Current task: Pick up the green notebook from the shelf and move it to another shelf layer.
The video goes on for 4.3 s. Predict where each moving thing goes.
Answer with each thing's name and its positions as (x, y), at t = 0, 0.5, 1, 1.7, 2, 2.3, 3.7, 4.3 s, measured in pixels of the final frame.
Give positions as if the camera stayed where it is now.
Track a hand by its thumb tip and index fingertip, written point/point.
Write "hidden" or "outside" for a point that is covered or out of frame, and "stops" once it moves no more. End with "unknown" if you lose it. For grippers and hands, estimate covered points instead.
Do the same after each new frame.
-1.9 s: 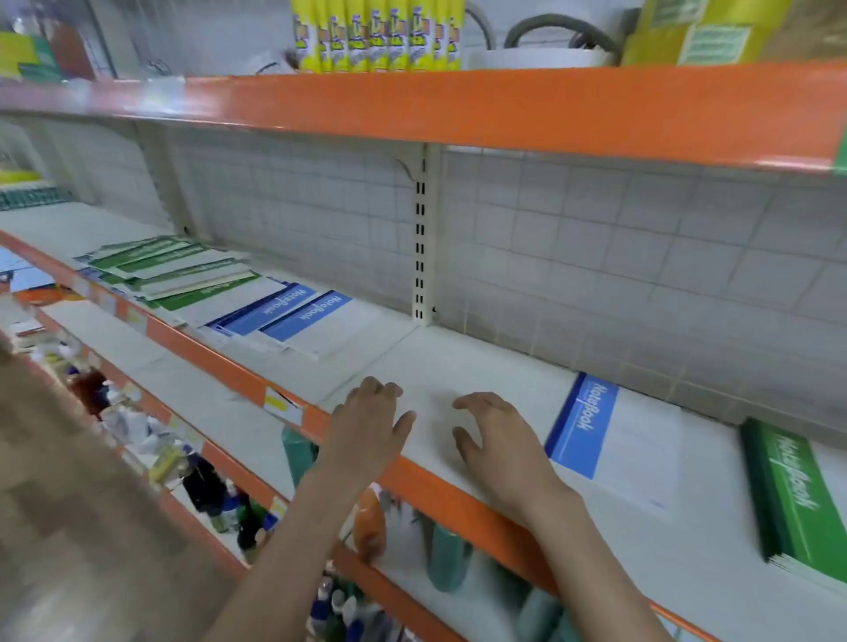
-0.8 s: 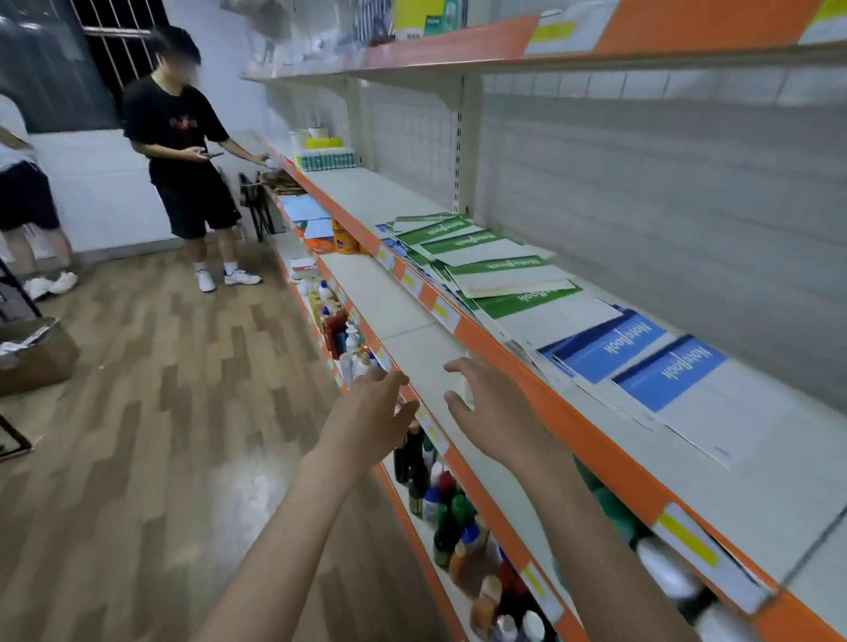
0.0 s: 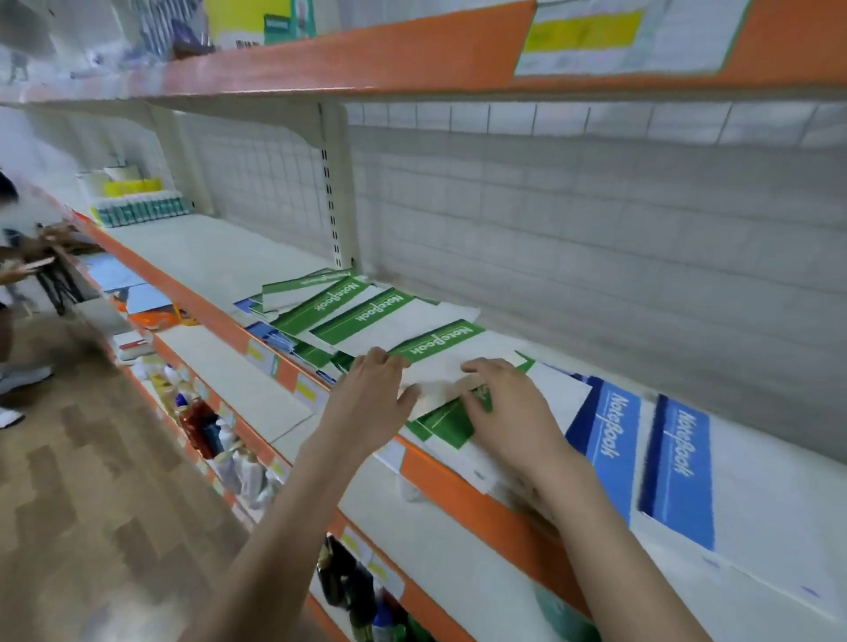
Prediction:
bunch of green and white notebooks: (463, 371) (463, 371) (449, 382) (501, 410) (505, 409) (503, 417) (490, 410) (493, 297)
left hand: (417, 378)/(407, 356) (428, 349)/(420, 338) (442, 358)/(431, 336) (478, 355)/(496, 341) (467, 358)/(511, 340) (466, 358)/(496, 344) (500, 353)/(498, 353) (448, 286)/(453, 263)
right hand: (466, 386)/(458, 361) (455, 343)/(453, 332) (453, 357)/(460, 344) (470, 352)/(483, 380) (476, 364)/(487, 375) (499, 364)/(503, 354) (495, 356)/(511, 321) (532, 310)/(526, 330)

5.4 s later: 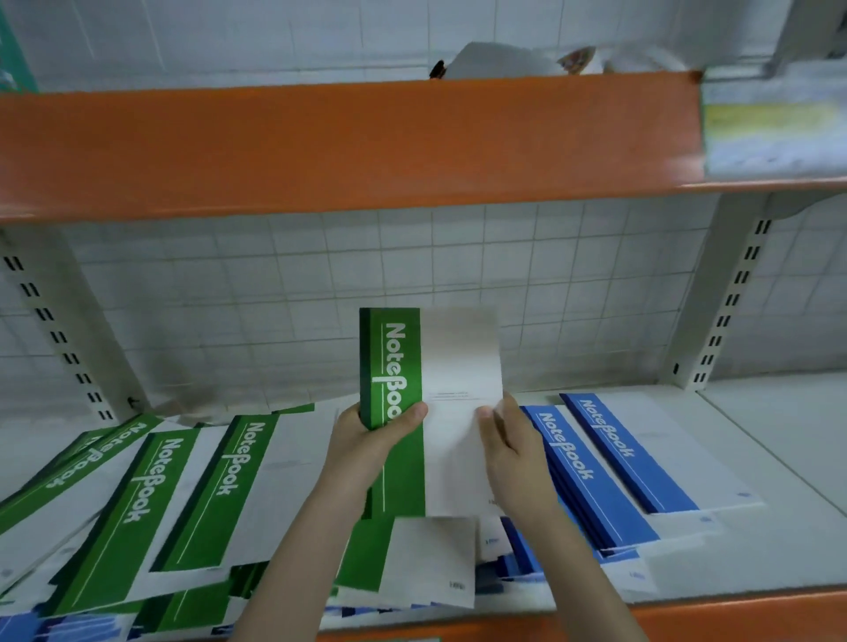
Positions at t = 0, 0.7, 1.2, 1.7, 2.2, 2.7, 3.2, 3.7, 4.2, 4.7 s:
bunch of green and white notebooks: (433, 412) (756, 526) outside outside outside outside outside outside outside outside
left hand: (428, 407)/(416, 398) (678, 449)/(687, 483) outside outside outside outside outside outside outside outside
right hand: (479, 405)/(481, 428) (835, 539)/(837, 561) outside unknown

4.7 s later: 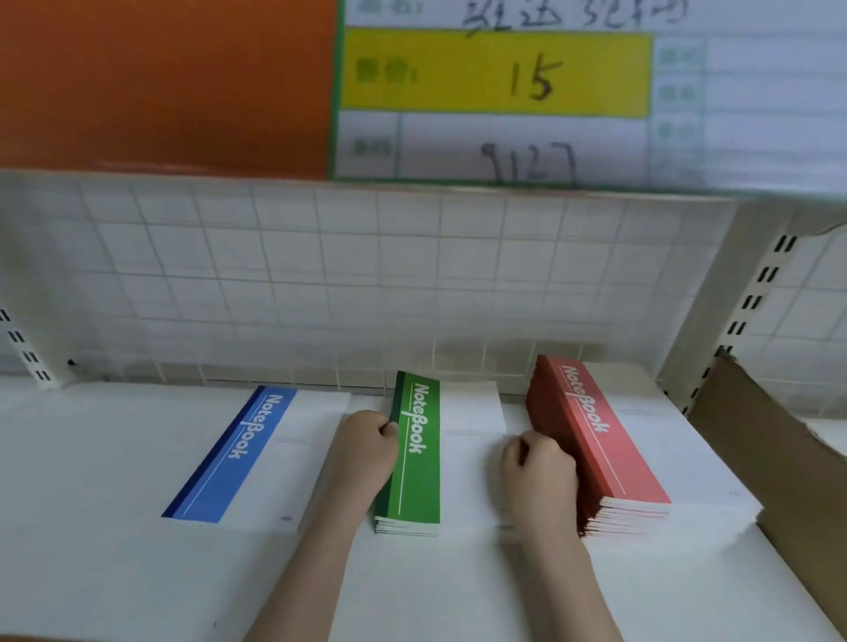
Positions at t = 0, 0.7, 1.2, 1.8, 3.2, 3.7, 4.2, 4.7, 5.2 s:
left hand: (388, 422)/(388, 450) (387, 422)/(388, 457) (387, 419)/(392, 451) (374, 418)/(384, 429) unknown
right hand: (520, 436)/(513, 456) (487, 450)/(503, 451) (481, 449)/(511, 433) (472, 457)/(515, 425) unknown

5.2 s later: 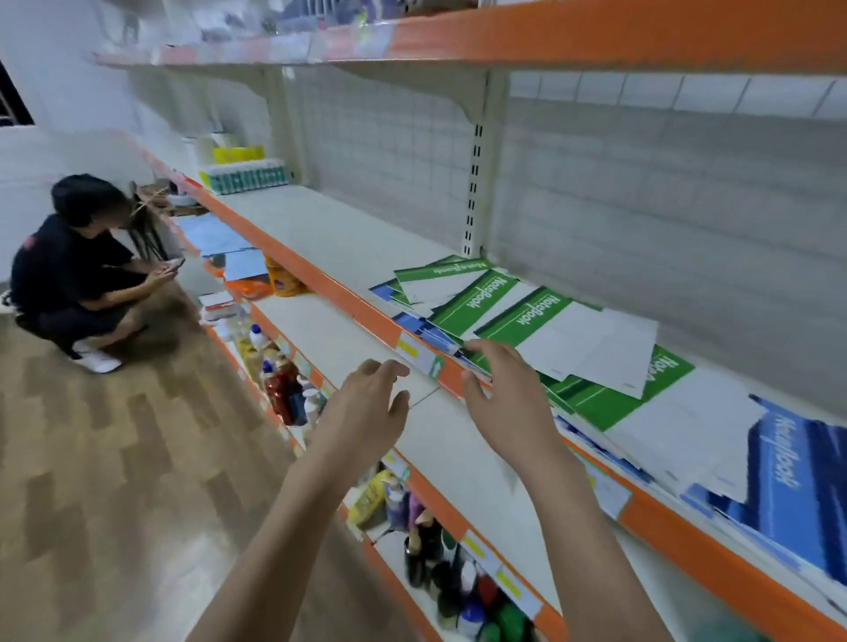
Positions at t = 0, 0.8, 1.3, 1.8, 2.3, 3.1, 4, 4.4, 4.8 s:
bunch of green and white notebooks: (562, 338) (562, 338) (568, 350) (576, 332) (602, 351) (606, 348) (560, 344) (559, 344) (566, 351)
left hand: (403, 382)/(408, 358) (510, 302)/(518, 293) (560, 341)/(533, 304) (554, 295)/(553, 295) (562, 312)/(567, 314) (570, 304)/(571, 281) (544, 303)/(560, 295) (552, 309)/(568, 299) (555, 277)/(569, 297)
right hand: (467, 367)/(462, 340) (550, 317)/(560, 297) (591, 337)/(608, 321) (485, 309)/(550, 287) (577, 331)/(604, 305) (560, 324)/(606, 314) (621, 349)/(649, 357) (612, 308)/(626, 292) (566, 288)/(565, 279)

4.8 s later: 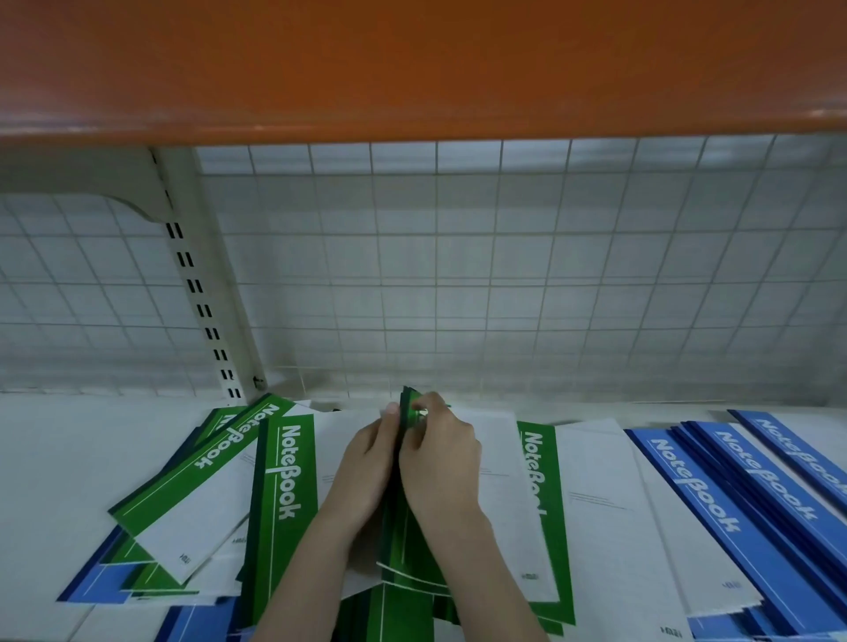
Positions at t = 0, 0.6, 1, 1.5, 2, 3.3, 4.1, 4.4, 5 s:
bunch of green and white notebooks: (463, 496) (457, 487) (449, 403) (444, 412) (362, 481) (377, 420) (531, 538) outside hidden
left hand: (403, 408)/(435, 429) (426, 442)/(415, 411) (408, 370)/(402, 343) (439, 425)/(428, 410) (323, 439)/(316, 454) (355, 441)/(354, 420) (460, 466)/(450, 447) (684, 587)/(697, 599) unknown
right hand: (424, 416)/(412, 401) (474, 423)/(461, 392) (499, 392)/(508, 408) (494, 416)/(487, 384) (406, 438)/(419, 428) (411, 434)/(410, 417) (628, 543)/(609, 588) outside unknown

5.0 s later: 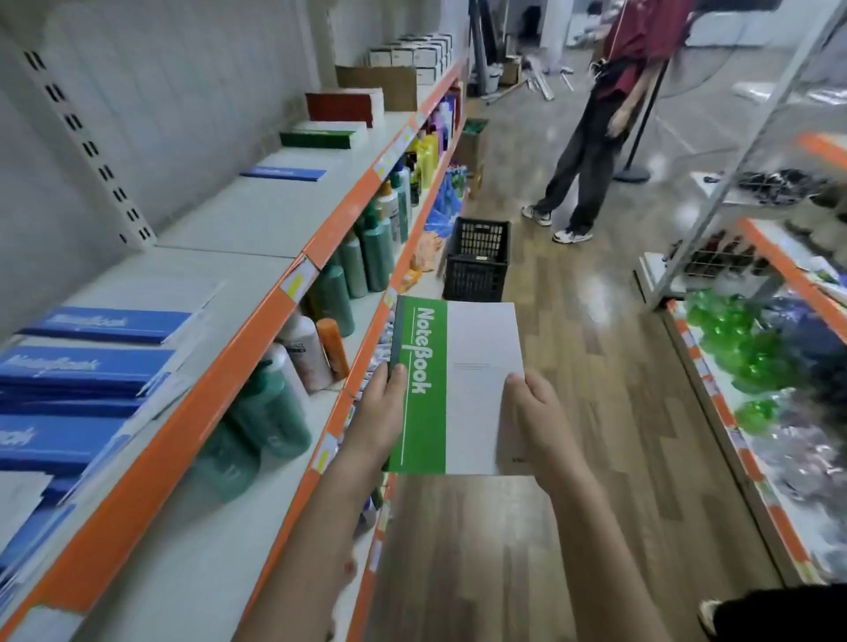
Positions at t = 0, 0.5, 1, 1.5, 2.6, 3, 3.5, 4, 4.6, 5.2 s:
bunch of green and white notebooks: (455, 387) (509, 350) (494, 245) (484, 191) (402, 127) (371, 126) (355, 119) (342, 123) (327, 129) (325, 135)
left hand: (401, 365)/(422, 368) (465, 324)/(476, 325) (460, 232)/(474, 231) (455, 179)/(466, 181) (383, 118)/(372, 128) (352, 117)/(337, 130) (341, 118)/(348, 122) (329, 123)/(337, 135) (316, 129)/(324, 138) (311, 132)/(313, 136)
right hand: (513, 373)/(493, 383) (556, 344)/(538, 350) (527, 237)/(515, 245) (510, 184)/(499, 190) (414, 110)/(410, 122) (378, 110)/(379, 124) (358, 106)/(361, 118) (343, 113)/(349, 117) (330, 118)/(326, 121) (327, 123)/(320, 128)

